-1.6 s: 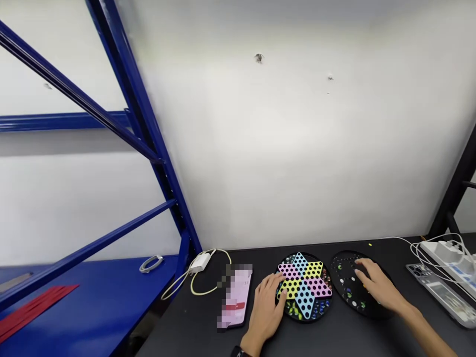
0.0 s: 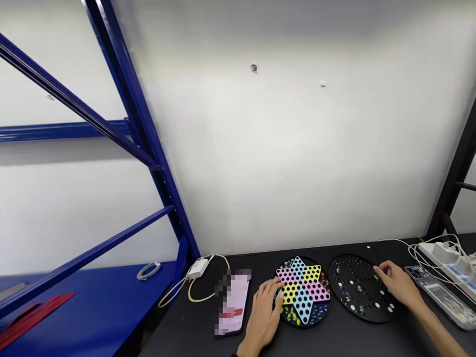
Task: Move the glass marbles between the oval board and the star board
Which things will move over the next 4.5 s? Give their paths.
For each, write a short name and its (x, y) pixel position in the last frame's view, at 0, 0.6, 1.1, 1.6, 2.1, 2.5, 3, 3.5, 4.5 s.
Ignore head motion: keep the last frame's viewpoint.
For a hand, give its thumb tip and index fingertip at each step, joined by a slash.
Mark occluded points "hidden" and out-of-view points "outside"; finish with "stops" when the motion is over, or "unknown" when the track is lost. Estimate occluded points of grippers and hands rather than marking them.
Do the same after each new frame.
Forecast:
green glass marble: (382, 292) (376, 283) (372, 274) hidden hidden hidden hidden hidden hidden
right hand: (373, 268)/(381, 274) (362, 263)/(366, 272) (360, 261)/(362, 275) (356, 305)/(358, 307) (346, 283)/(353, 295) (344, 282)/(348, 294) (334, 267)/(333, 266) (332, 264)/(328, 257) (299, 258)/(298, 254)

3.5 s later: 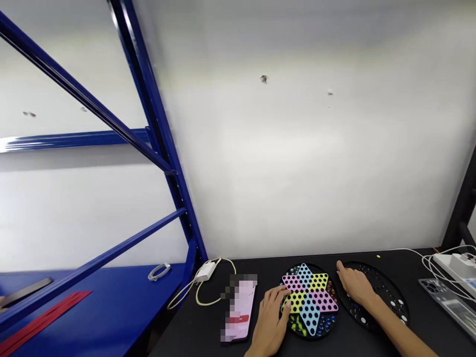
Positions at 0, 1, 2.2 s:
right hand: (340, 272)/(336, 264) (306, 264)/(305, 259) (357, 313)/(354, 288)

